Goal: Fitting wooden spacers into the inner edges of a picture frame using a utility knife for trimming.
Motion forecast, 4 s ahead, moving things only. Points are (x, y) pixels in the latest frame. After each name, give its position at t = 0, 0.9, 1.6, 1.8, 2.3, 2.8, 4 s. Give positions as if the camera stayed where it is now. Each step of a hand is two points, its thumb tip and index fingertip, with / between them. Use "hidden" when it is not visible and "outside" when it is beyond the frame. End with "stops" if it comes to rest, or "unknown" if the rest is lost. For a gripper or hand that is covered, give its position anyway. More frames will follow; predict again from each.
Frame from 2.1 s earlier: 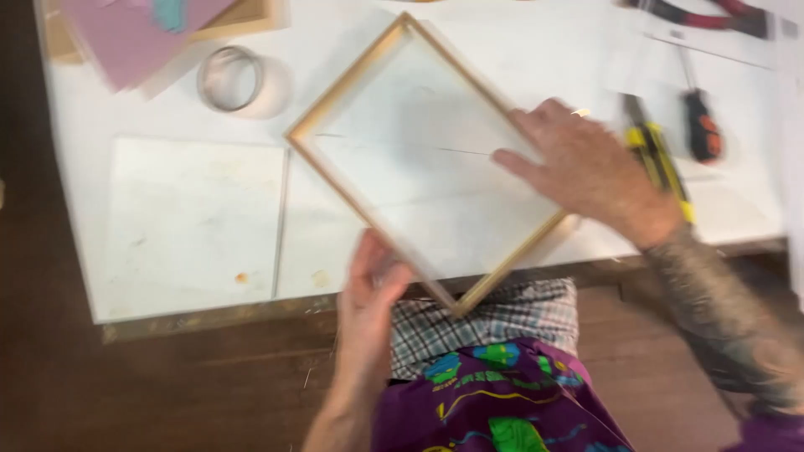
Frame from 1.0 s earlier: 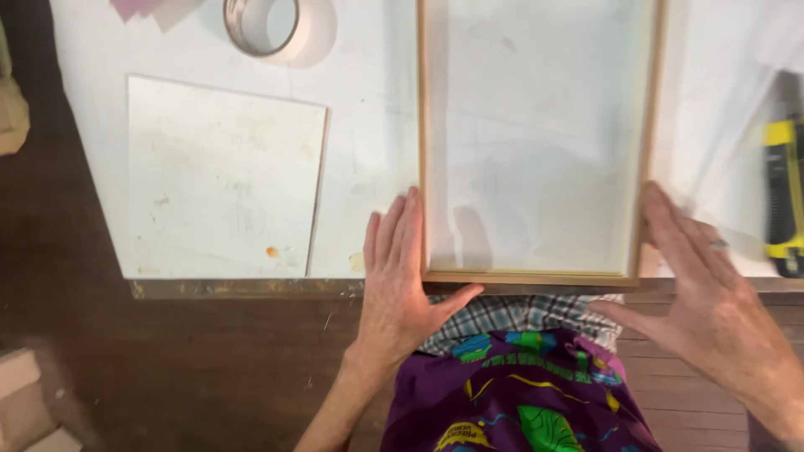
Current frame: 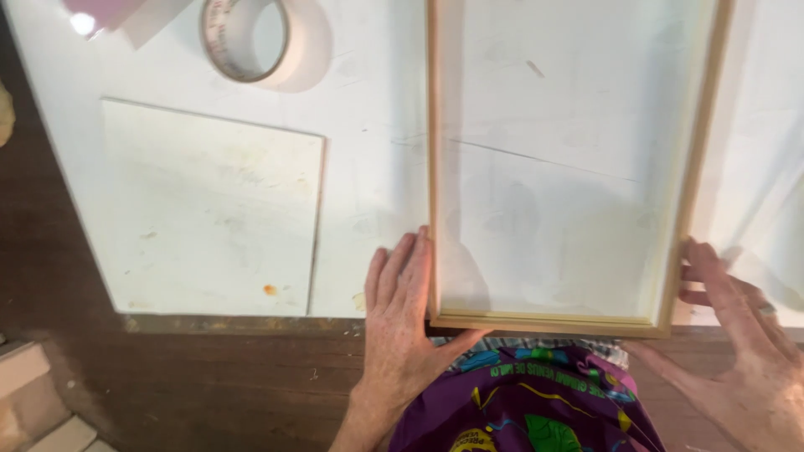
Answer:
wooden picture frame: (563, 144) (534, 143) (572, 139) stops
short white spacer strip: hidden (803, 192) outside outside outside outside hidden
left hand: (493, 328)/(425, 240) (494, 323)/(426, 234) (695, 356)/(711, 319) (758, 361)/(744, 288) outside outside outside
right hand: (632, 358)/(700, 239) (728, 317)/(740, 268) (775, 210)/(789, 240) (798, 242)/(784, 247) outside/(789, 355) (788, 397)/(796, 352) outside

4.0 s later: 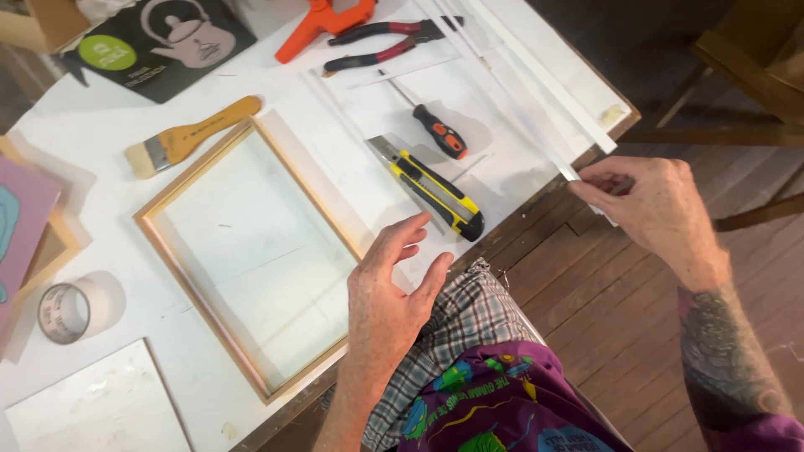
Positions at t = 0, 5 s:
long white spacer strip: (521, 113) (305, 333)
left hand: (448, 257)/(431, 216) (284, 385)/(266, 387)

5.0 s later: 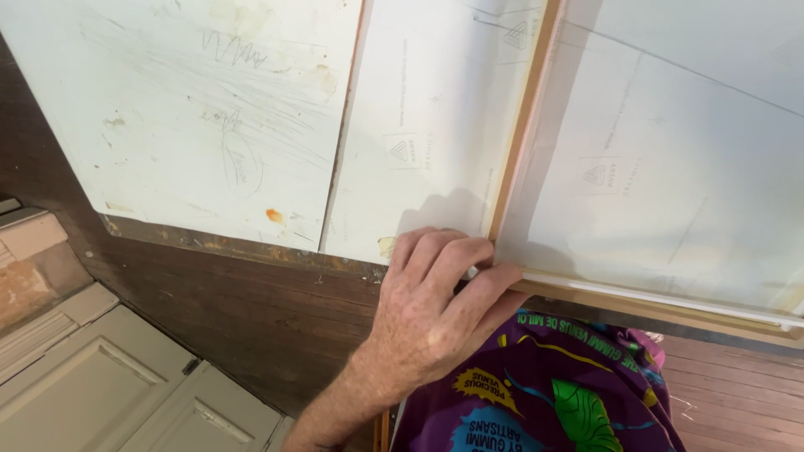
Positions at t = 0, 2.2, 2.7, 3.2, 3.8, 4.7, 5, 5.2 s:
long white spacer strip: (703, 305) (681, 321) (704, 327) (764, 340) outside outside outside outside
left hand: (531, 285)/(511, 270) (523, 283)/(487, 285) (525, 288)/(486, 285) (518, 290)/(493, 280) (762, 348)/(776, 354) (762, 338)/(792, 353) (767, 332)/(776, 351) (775, 338)/(793, 347)

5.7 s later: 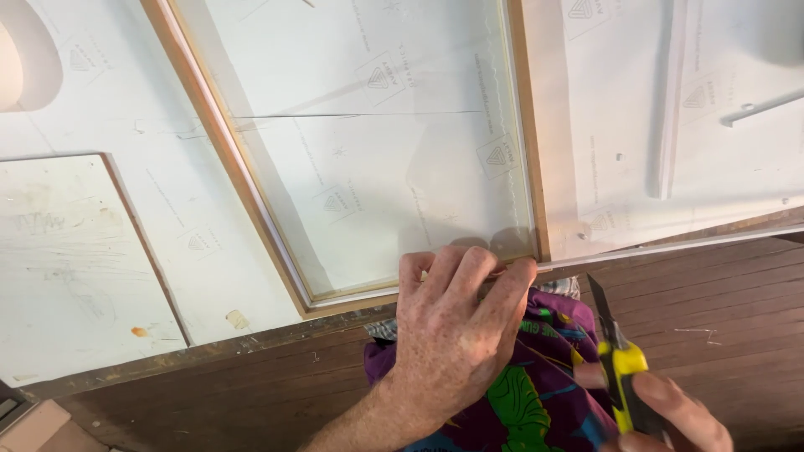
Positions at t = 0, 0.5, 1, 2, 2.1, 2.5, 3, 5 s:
wooden picture frame: (364, 107) (364, 107) (364, 107) (364, 107) (364, 107) (364, 107) (364, 107) (384, 159)
yellow and black utility knife: (626, 383) (575, 371) (566, 366) (575, 375) (573, 376) (571, 371) (572, 369) hidden
long white spacer strip: (565, 264) (561, 264) (559, 262) (553, 267) (553, 269) (557, 274) (564, 273) (545, 289)
left hand: (519, 271)/(525, 270) (523, 276)/(523, 275) (509, 275)/(522, 273) (506, 274)/(519, 271) (503, 275)/(518, 274) (498, 283)/(517, 281) (506, 286)/(522, 279) (347, 329)/(309, 308)
right hand: (615, 449)/(626, 379) (536, 404)/(554, 417) (536, 391)/(555, 402) (540, 404)/(559, 391) (538, 404)/(561, 387) (532, 379)/(552, 359) (542, 354)/(557, 345) unknown

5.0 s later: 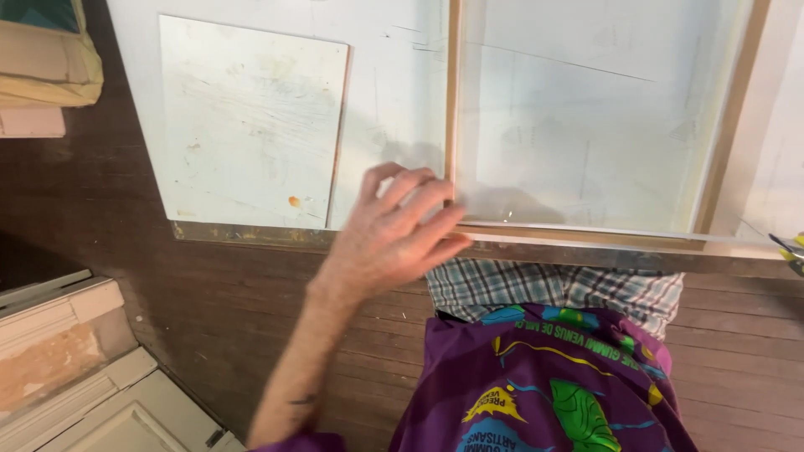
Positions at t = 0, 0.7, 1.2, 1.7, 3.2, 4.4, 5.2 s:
wooden picture frame: (597, 82) (592, 69) (568, 50) stops
yellow and black utility knife: hidden hidden (796, 269) (794, 340) (649, 293) (646, 293) (642, 278)
long white spacer strip: (703, 237) (696, 219) (671, 243) (687, 223) (677, 230) (675, 228) (680, 222)
left hand: (477, 240)/(460, 205) (472, 200)/(435, 189) (582, 263)/(584, 246) (623, 223)/(641, 216) (620, 228)/(644, 217) (623, 226)/(644, 217) (631, 224)/(644, 219)

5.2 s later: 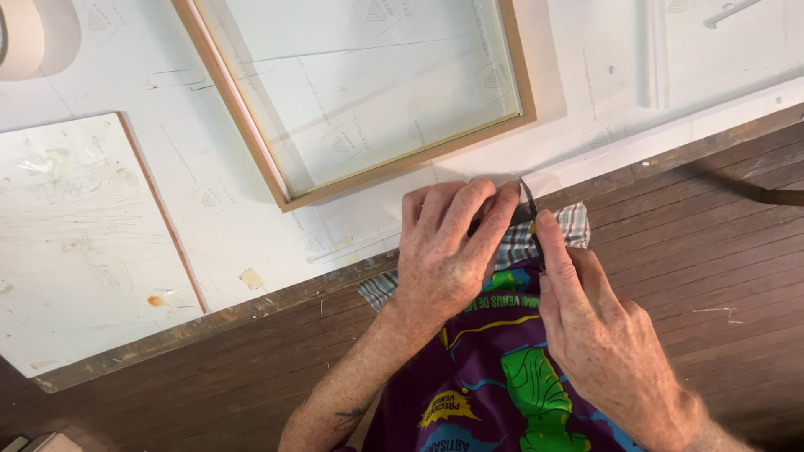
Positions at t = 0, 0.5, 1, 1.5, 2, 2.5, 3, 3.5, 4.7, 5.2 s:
yellow and black utility knife: (538, 239) (536, 235) (548, 254) (541, 262) (529, 251) (528, 238) (523, 236) (565, 279) hidden hidden
long white spacer strip: (546, 173) (550, 178) (662, 156) stops
medium white spacer strip: hidden hidden (396, 238) (404, 237) (414, 231) (407, 230) (404, 231) (403, 232) (512, 159) (420, 179)
left hand: (501, 198)/(510, 189) (496, 197)/(509, 187) (501, 210)/(502, 193) (496, 203)/(501, 199) (498, 199)/(506, 193) (486, 198)/(501, 193) (484, 196)/(499, 196) (484, 216)/(498, 197) (508, 156)/(493, 142) (440, 160)/(465, 151)
right hand: (544, 281)/(546, 223) (540, 280)/(541, 222) (539, 285)/(550, 213) (535, 293)/(540, 229) (537, 292)/(530, 233) (556, 279)/(532, 230) (538, 280)/(528, 227) (559, 328)/(567, 247) (642, 108)/(640, 95) unknown

